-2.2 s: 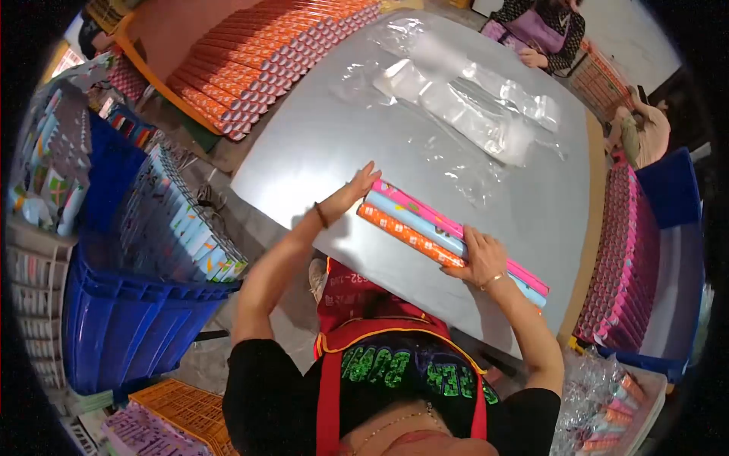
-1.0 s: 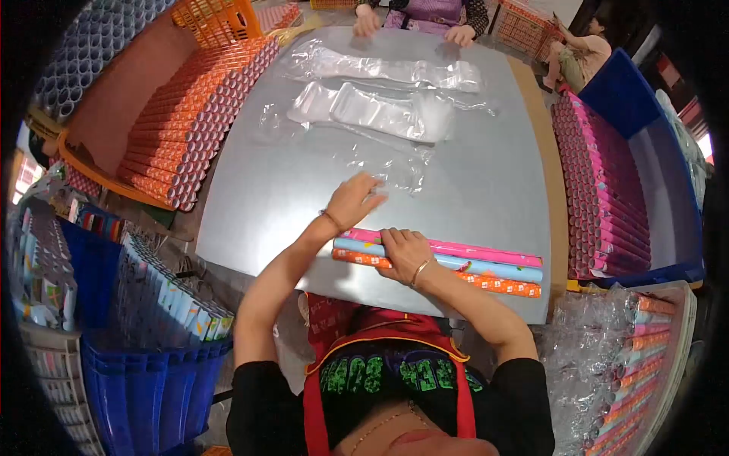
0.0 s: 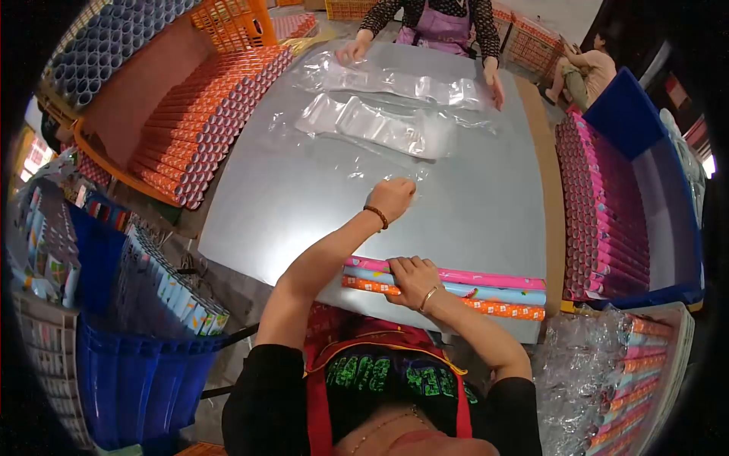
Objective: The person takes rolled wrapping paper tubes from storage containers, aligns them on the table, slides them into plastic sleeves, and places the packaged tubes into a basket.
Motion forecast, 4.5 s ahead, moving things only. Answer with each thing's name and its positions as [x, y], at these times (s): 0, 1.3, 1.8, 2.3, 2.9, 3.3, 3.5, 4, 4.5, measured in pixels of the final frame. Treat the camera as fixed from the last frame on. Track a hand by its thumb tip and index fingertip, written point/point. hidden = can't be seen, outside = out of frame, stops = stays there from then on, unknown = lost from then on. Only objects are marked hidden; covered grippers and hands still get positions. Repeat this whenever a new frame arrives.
bunch of three wrapping paper tubes (pink, blue, orange): [447, 288] [459, 262] [462, 261] [462, 259] [460, 259] [454, 265] [451, 263] [452, 262] [431, 263]
clear plastic sleeve: [362, 166] [328, 183] [330, 185] [327, 177] [324, 185] [325, 188] [323, 190] [323, 188] [312, 195]
left hand: [410, 193]/[410, 191] [367, 237]/[376, 213] [368, 246]/[383, 221] [369, 242]/[388, 210] [376, 245]/[396, 213] [384, 260]/[399, 225] [380, 264]/[394, 222] [369, 252]/[381, 216] [378, 265]/[386, 234]
right hand: [390, 293]/[392, 264] [411, 257]/[418, 231] [413, 255]/[419, 233] [413, 258]/[419, 233] [406, 259]/[414, 232] [395, 262]/[403, 239] [398, 267]/[407, 232] [414, 270]/[425, 234] [396, 279]/[403, 236]

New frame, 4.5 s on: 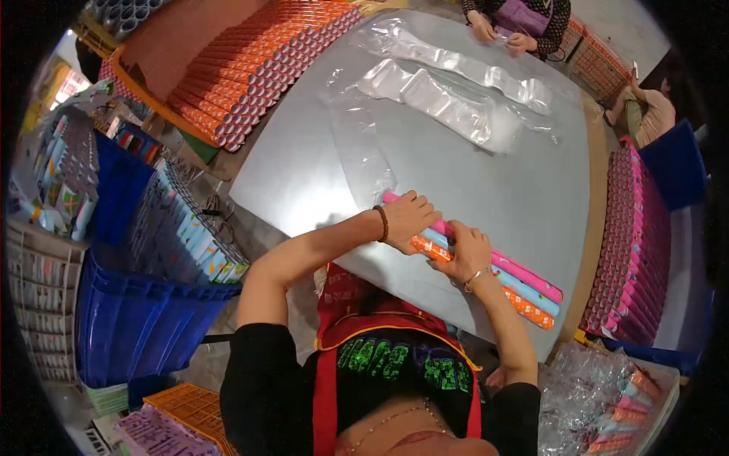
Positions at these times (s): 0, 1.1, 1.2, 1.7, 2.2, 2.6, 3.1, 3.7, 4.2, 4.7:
bunch of three wrapping paper tubes (pink, blue, orange): [473, 258] [471, 261] [468, 260] [447, 245] [425, 236] [415, 233] [391, 222] [385, 222] stops
clear plastic sleeve: [364, 160] [362, 196] [360, 196] [359, 192] [382, 209] [391, 218] [387, 218] [385, 223] stops
left hand: [419, 247]/[434, 217] [457, 285]/[484, 257] [445, 276]/[474, 244] [444, 272]/[469, 237] [461, 287]/[486, 253] [466, 287]/[492, 255] [483, 302]/[499, 285] [446, 299]/[478, 255] [455, 299]/[482, 263] [459, 298]/[482, 266]
right hand: [434, 265]/[451, 223] [465, 294]/[491, 246] [461, 293]/[492, 242] [493, 315]/[531, 270] [508, 290]/[544, 269] [518, 298]/[531, 285] [512, 290]/[520, 270] [485, 295]/[513, 274] [490, 290]/[514, 274] [491, 290]/[505, 271]

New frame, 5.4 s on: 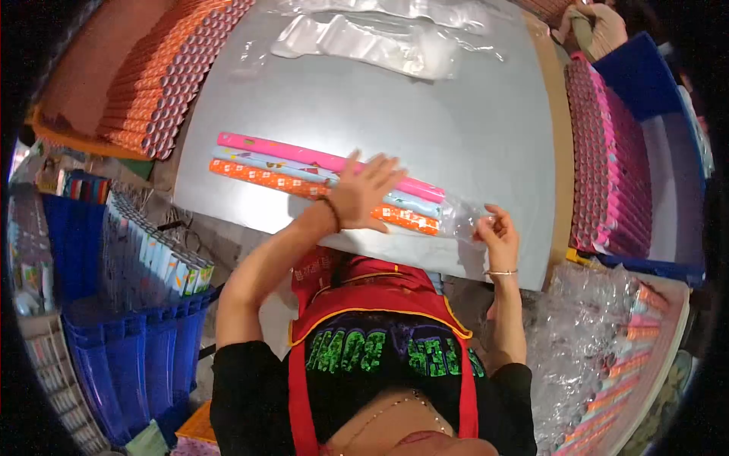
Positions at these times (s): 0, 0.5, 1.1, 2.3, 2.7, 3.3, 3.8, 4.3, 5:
left hand: [384, 230]/[402, 170] [369, 216]/[383, 166] [375, 219]/[387, 167] [377, 217]/[378, 176] stops
right hand: [478, 223]/[485, 205] [441, 230]/[439, 231] [436, 228]/[439, 229] [445, 216]/[442, 215] [468, 215]/[463, 216] [476, 231]/[466, 221] [450, 207]/[444, 209] [443, 215]/[437, 213] [448, 214]/[440, 211]

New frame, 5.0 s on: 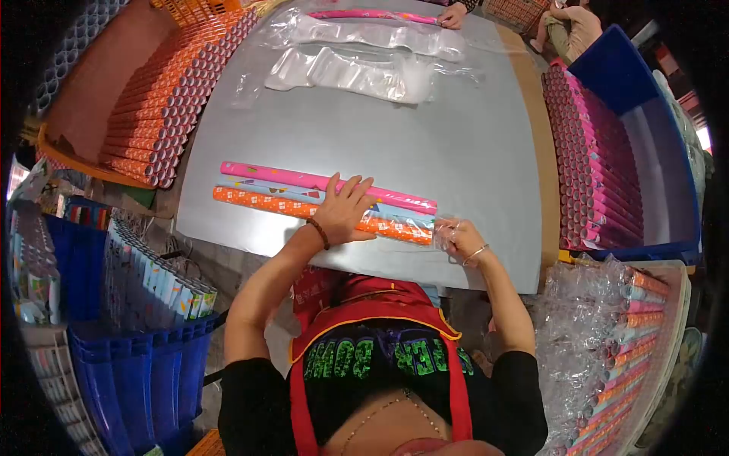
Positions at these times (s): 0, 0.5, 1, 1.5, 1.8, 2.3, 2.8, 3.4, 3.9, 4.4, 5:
left hand: [371, 236]/[372, 199] [370, 237]/[373, 202] [369, 240]/[374, 203] [372, 237]/[374, 200] [374, 237]/[376, 198] [375, 235]/[376, 199] [377, 235]/[376, 198] [378, 236]/[378, 200] [378, 237]/[379, 201] [380, 236]/[383, 200] [381, 239]/[387, 200]
right hand: [438, 229]/[431, 227] [433, 235]/[428, 231] [434, 235]/[433, 234] [435, 237]/[431, 236] [435, 235]/[432, 235] [435, 230]/[435, 234] [436, 230]/[437, 235] [442, 235]/[441, 237] [443, 232]/[446, 236] [433, 252]/[436, 257] [436, 241]/[444, 254]

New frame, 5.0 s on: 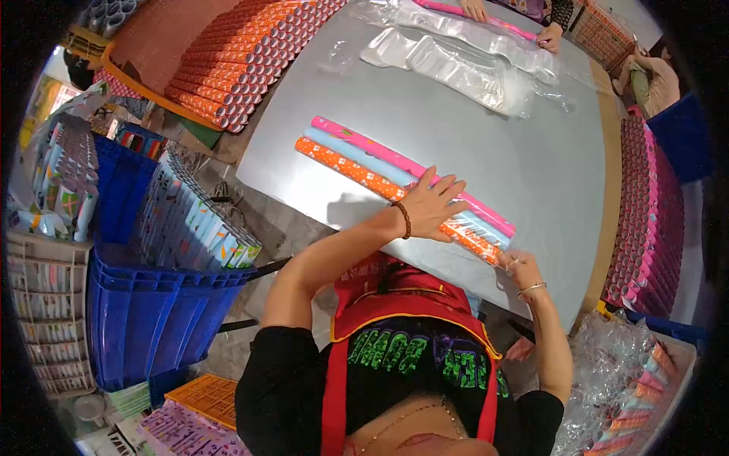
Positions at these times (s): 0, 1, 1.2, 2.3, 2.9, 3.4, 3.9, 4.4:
left hand: [448, 240]/[464, 203] [449, 240]/[470, 203] [450, 239]/[472, 202] [450, 241]/[480, 203] [448, 242]/[475, 202] [436, 237]/[461, 194] stops
right hand: [498, 256]/[501, 271] [508, 248]/[503, 254] [508, 246]/[503, 253] [511, 245]/[505, 242] [510, 252]/[506, 236] [504, 230]/[506, 237] [502, 231]/[500, 235] [499, 245]/[499, 240]

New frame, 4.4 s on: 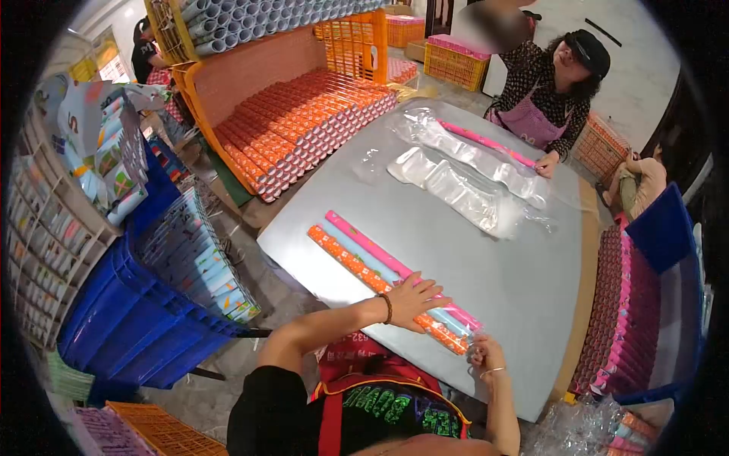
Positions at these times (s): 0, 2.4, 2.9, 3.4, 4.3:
bunch of three wrapping paper tubes (pink, blue, orange): [399, 282] [387, 274] [384, 273] [381, 271] [391, 277]
clear plastic sleeve: [404, 286] [392, 284] [389, 286] [385, 287] [394, 287]

